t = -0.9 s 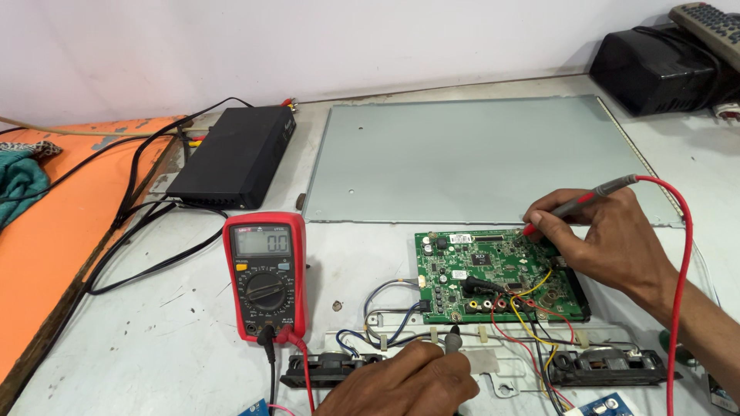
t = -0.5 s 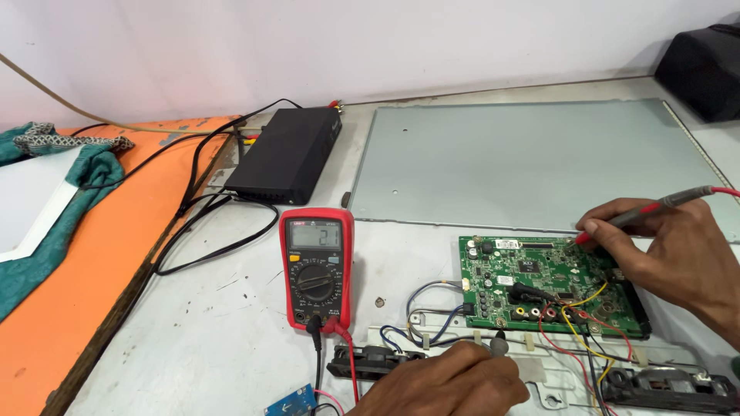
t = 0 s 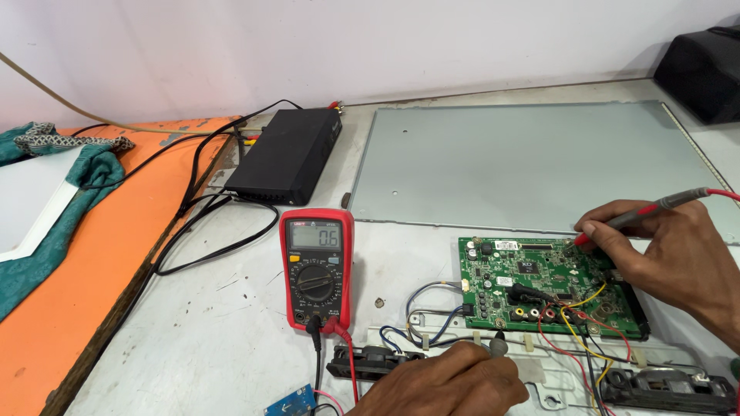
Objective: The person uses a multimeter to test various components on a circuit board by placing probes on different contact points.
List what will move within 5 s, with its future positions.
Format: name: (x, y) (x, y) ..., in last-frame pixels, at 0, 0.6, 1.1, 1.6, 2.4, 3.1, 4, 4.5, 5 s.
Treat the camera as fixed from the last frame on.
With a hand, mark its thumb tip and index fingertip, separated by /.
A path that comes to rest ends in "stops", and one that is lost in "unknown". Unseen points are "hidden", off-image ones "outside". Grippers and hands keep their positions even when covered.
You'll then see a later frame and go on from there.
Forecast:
red multimeter probe: (639, 214) (637, 215) (649, 201) (635, 207) (634, 213) (638, 216) (622, 214) stops
left hand: outside/(506, 390) outside/(508, 391) (502, 412)/(508, 385) (500, 408)/(504, 383) (495, 412)/(507, 390) outside/(515, 390) (494, 402)/(506, 383) (492, 400)/(503, 385) (497, 405)/(505, 385)

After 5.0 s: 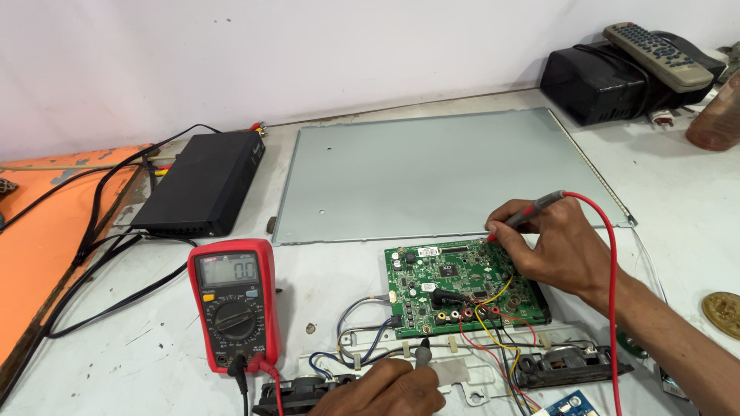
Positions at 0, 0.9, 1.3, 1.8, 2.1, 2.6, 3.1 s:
red multimeter probe: (525, 213) (534, 205) (560, 185) (553, 186) (547, 186) (559, 181) (563, 181)
left hand: (430, 413)/(435, 392) (428, 412)/(434, 393) (431, 413)/(427, 388) (426, 414)/(427, 392) (420, 409)/(431, 390) (414, 414)/(424, 376) outside/(426, 389)
right hand: (499, 228)/(496, 229) (498, 219)/(497, 219) (519, 196)/(514, 203) (520, 196)/(515, 205) (517, 197)/(512, 209) (524, 193)/(518, 204) (528, 194)/(521, 202)

